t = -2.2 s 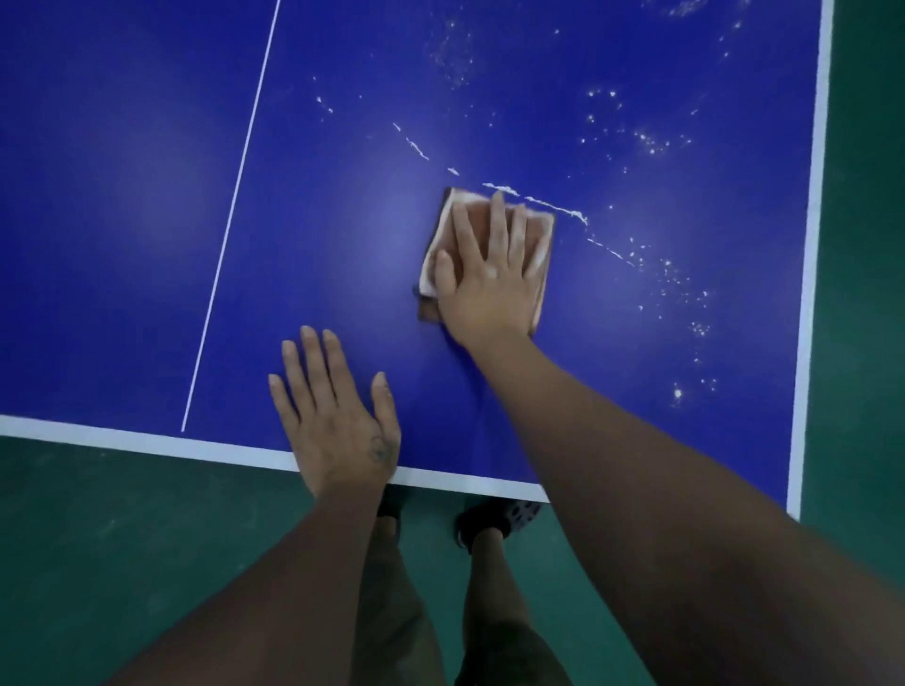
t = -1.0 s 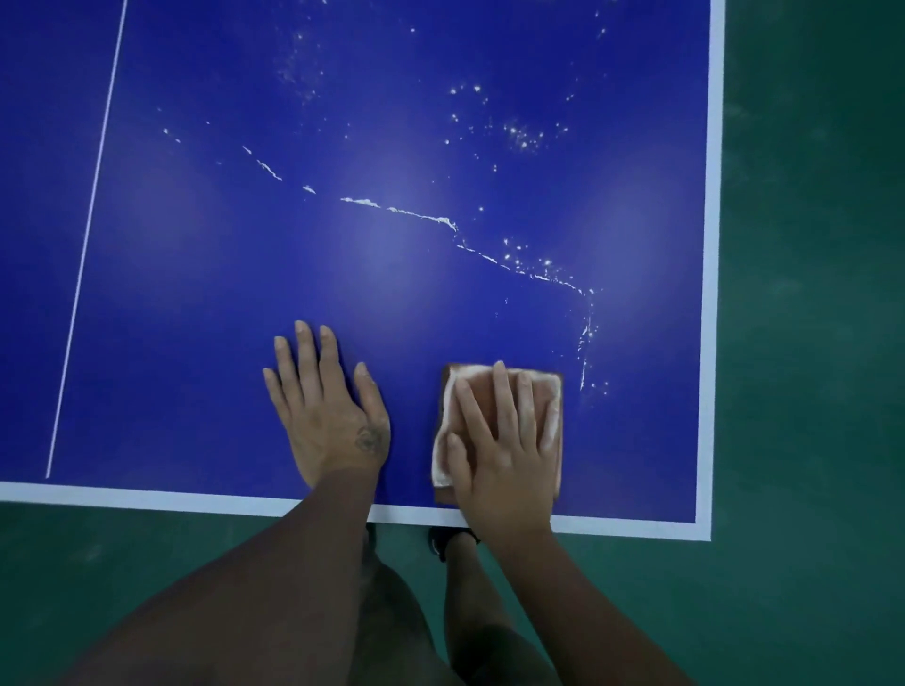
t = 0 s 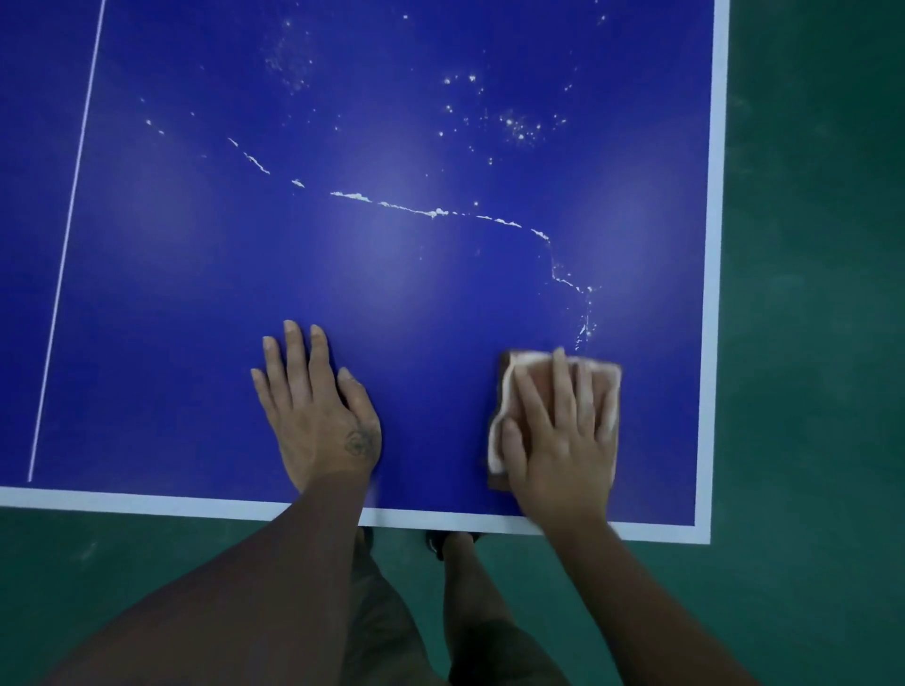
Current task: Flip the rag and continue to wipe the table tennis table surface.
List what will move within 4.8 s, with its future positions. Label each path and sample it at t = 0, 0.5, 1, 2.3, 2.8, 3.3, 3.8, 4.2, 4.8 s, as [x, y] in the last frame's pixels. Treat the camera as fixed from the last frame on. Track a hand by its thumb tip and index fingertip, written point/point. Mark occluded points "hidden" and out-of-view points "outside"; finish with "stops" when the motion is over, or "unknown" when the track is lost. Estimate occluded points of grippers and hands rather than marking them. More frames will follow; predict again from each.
folded brown rag with white edges: [556, 420] [539, 366] [619, 339] [631, 487] [668, 432] [625, 308] [602, 268] [620, 266] [526, 228]
left hand: [333, 371]/[299, 331] [342, 368]/[299, 329] [341, 369]/[300, 332] [362, 391]/[326, 350] [505, 397]/[444, 373] [499, 394]/[440, 372] [496, 397]/[442, 372] [494, 395]/[443, 370] [463, 399]/[402, 399]
right hand: [516, 418]/[529, 367] [506, 357]/[523, 309] [583, 329]/[609, 291] [594, 484]/[604, 429] [628, 434]/[628, 382] [589, 316]/[583, 263] [570, 288]/[549, 239] [592, 291]/[572, 242] [506, 261]/[477, 214]

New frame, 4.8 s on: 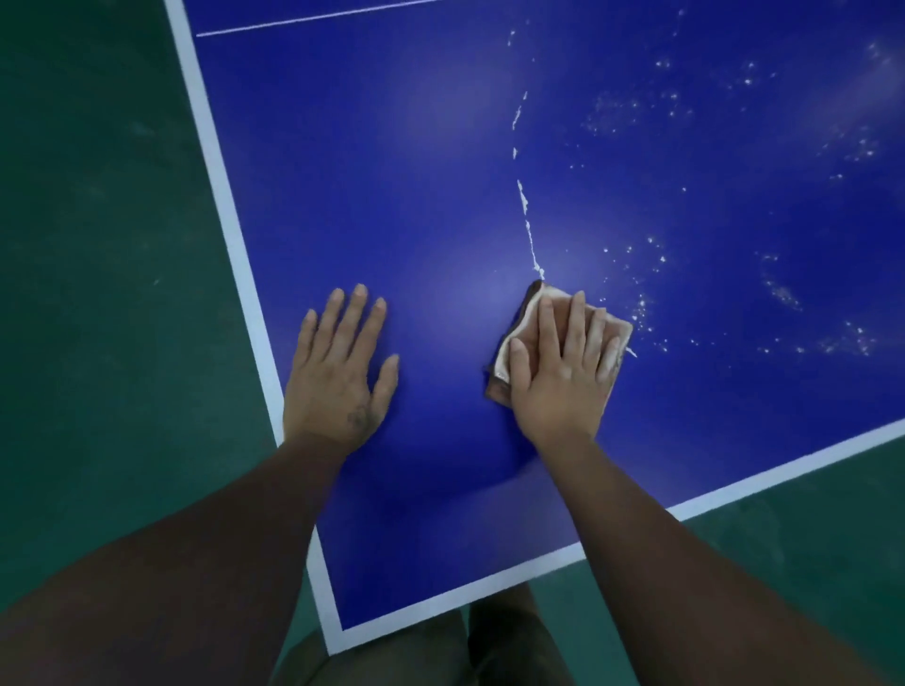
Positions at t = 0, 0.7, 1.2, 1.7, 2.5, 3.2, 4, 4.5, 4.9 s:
folded brown rag with white edges: [560, 349] [512, 331] [519, 339] [600, 239] [588, 200] [599, 274] [605, 159] [524, 117] [504, 119]
left hand: [387, 350]/[368, 295] [376, 326]/[340, 290] [372, 327]/[339, 290] [373, 326]/[337, 290] [370, 328]/[335, 289] [369, 327]/[334, 290] [426, 200]/[381, 168] [419, 206]/[382, 172] [419, 207]/[382, 175]
right hand: [525, 343]/[554, 304] [471, 343]/[469, 294] [481, 347]/[482, 297] [567, 243]/[573, 199] [557, 201]/[568, 161] [566, 284]/[567, 240] [573, 166]/[575, 125] [495, 120]/[492, 81] [471, 123]/[468, 84]

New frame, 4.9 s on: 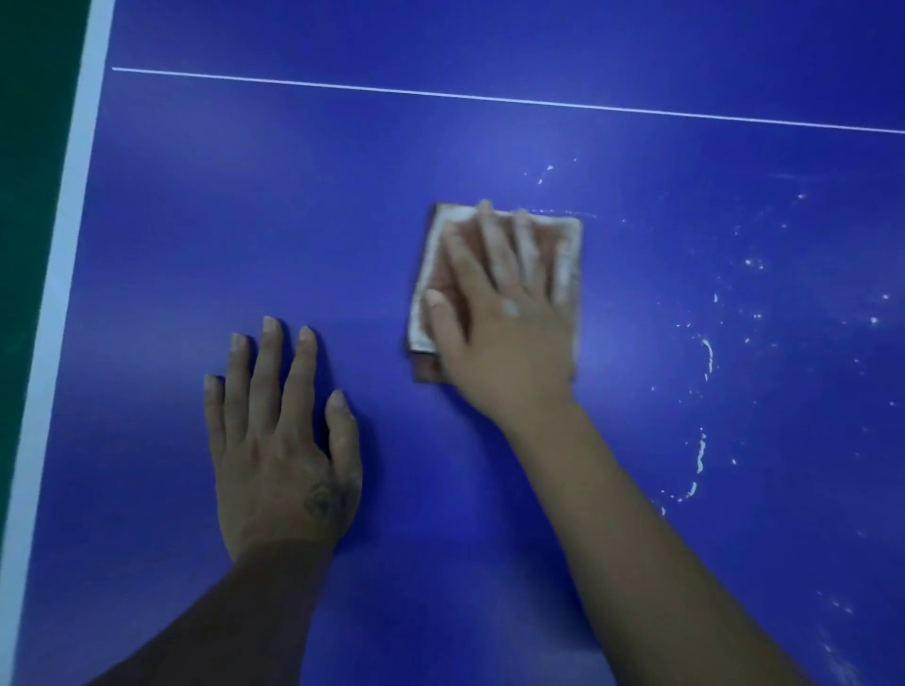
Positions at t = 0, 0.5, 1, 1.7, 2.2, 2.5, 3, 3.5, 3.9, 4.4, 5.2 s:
folded brown rag with white edges: [496, 293] [688, 201] [537, 179] [570, 249] [603, 304] [625, 343] [550, 418] [690, 394] [592, 462] [668, 618] [581, 612]
left hand: [326, 393]/[288, 332] [324, 393]/[287, 332] [328, 391]/[290, 330] [330, 392]/[294, 333] [369, 530]/[325, 464] [365, 538]/[323, 474] [363, 534]/[320, 472] [360, 533]/[318, 472] [360, 536]/[320, 475] [358, 537]/[316, 477] outside
right hand: [443, 289]/[461, 229] [639, 188]/[667, 143] [488, 178]/[501, 121] [521, 253]/[532, 197] [550, 292]/[577, 236] [575, 341]/[586, 282] [497, 415]/[510, 352] [644, 376]/[675, 324] [538, 470]/[540, 403] [613, 602]/[648, 537] [524, 613]/[540, 535]

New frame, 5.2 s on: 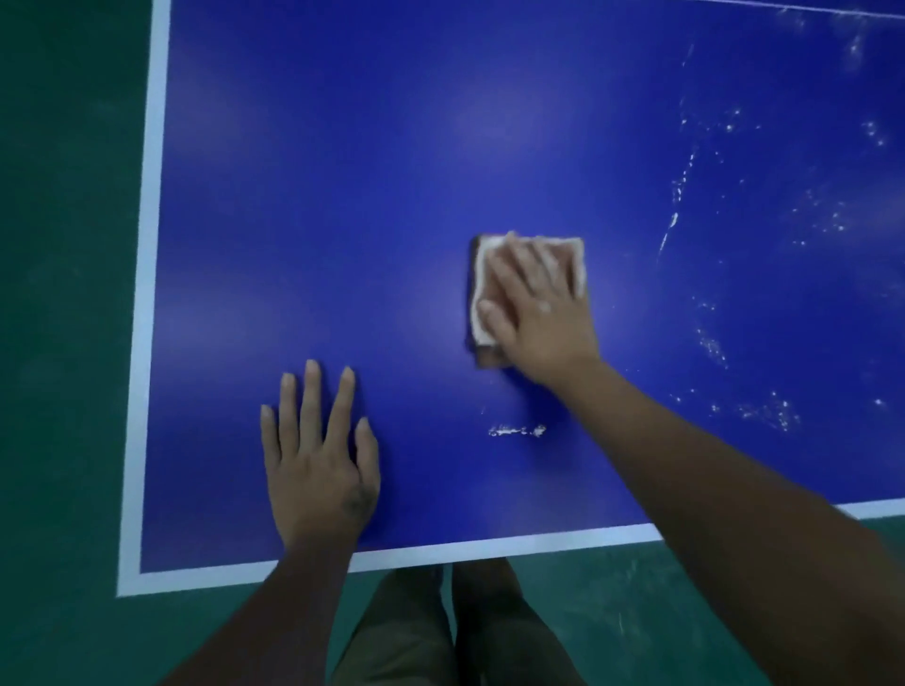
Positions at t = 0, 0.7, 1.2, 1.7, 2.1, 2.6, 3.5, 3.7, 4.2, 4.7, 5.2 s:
folded brown rag with white edges: [530, 300] [532, 454] [488, 417] [536, 488] [537, 496] [674, 455] [495, 488] [570, 494] [581, 438] [776, 434] [651, 356]
left hand: [358, 420]/[335, 368] [355, 419]/[332, 367] [356, 417]/[333, 371] [359, 420]/[335, 374] [359, 419]/[334, 373] [355, 418]/[334, 373] [354, 419]/[332, 373] [355, 421]/[332, 374] [493, 400]/[482, 358] [564, 367]/[538, 319] [553, 364]/[537, 321]
right hand: [492, 301]/[502, 256] [495, 448]/[514, 397] [450, 415]/[467, 364] [495, 483]/[514, 432] [493, 496]/[506, 441] [642, 435]/[679, 403] [454, 481]/[472, 428] [528, 491]/[542, 439] [538, 434]/[550, 386] [740, 424]/[755, 380] [616, 359]/[616, 313]

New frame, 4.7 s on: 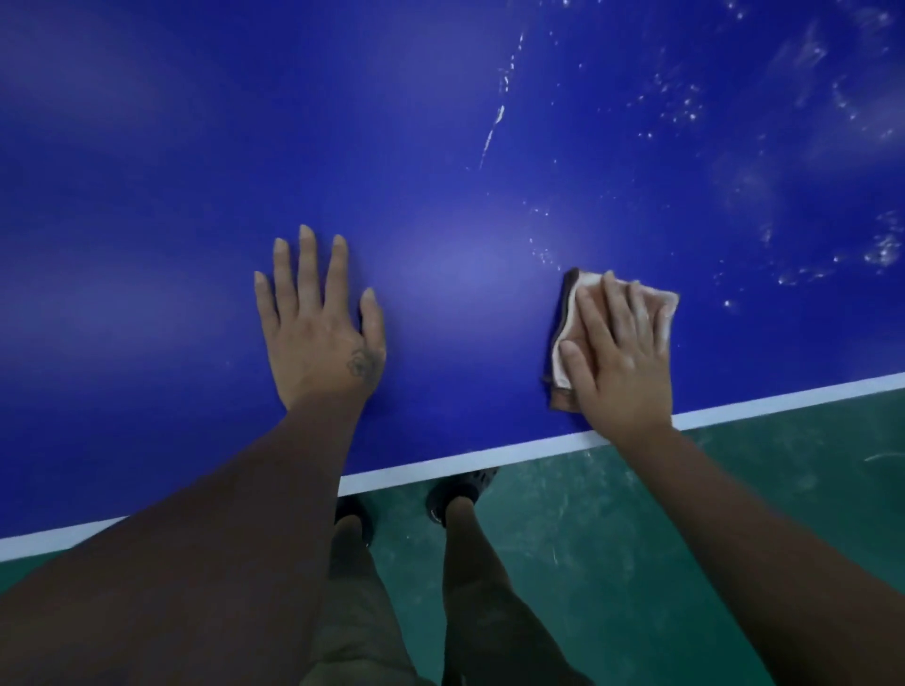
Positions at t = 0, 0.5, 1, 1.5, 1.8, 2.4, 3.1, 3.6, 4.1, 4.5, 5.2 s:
folded brown rag with white edges: [611, 342] [473, 268] [506, 277] [583, 186] [511, 205] [607, 163] [589, 88] [474, 19] outside outside outside
left hand: [361, 286]/[325, 232] [351, 284]/[327, 235] [351, 285]/[328, 234] [344, 289]/[323, 240] [344, 290]/[323, 242] [345, 291]/[324, 241] [387, 89]/[345, 42] [373, 99]/[344, 51] [374, 108]/[346, 57] stops
right hand: [575, 335]/[593, 288] [432, 274]/[431, 222] [462, 277]/[463, 229] [547, 181]/[559, 140] [469, 203]/[483, 160] [574, 151]/[596, 115] [557, 79]/[573, 42] [436, 14]/outside outside outside outside

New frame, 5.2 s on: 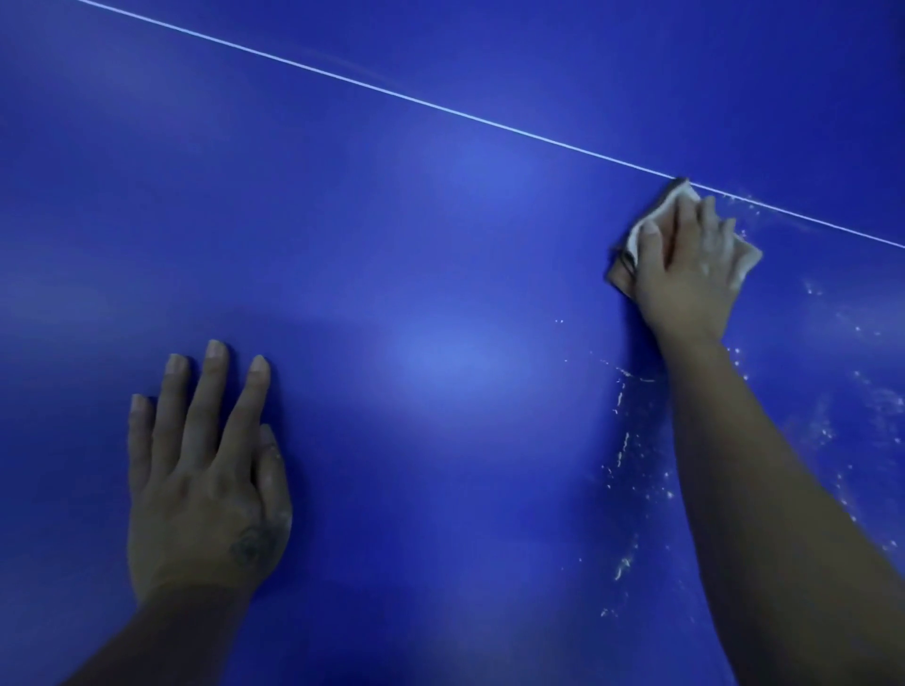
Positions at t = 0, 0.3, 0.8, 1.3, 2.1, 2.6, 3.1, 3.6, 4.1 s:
folded brown rag with white edges: [684, 252] [547, 246] [645, 312] [641, 354] [672, 456] [568, 578] [499, 615] [605, 531] outside
left hand: [256, 435]/[246, 360] [253, 429]/[245, 360] [256, 428]/[245, 358] [258, 429]/[247, 361] [334, 679]/[277, 612] [326, 677]/[276, 611] [311, 682]/[272, 612] stops
right hand: [656, 229]/[687, 202] [505, 233]/[536, 189] [615, 282]/[656, 252] [604, 344]/[629, 298] [636, 444]/[666, 394] [516, 580]/[532, 510] [443, 605]/[476, 529] [559, 524]/[589, 462] outside/[576, 663]

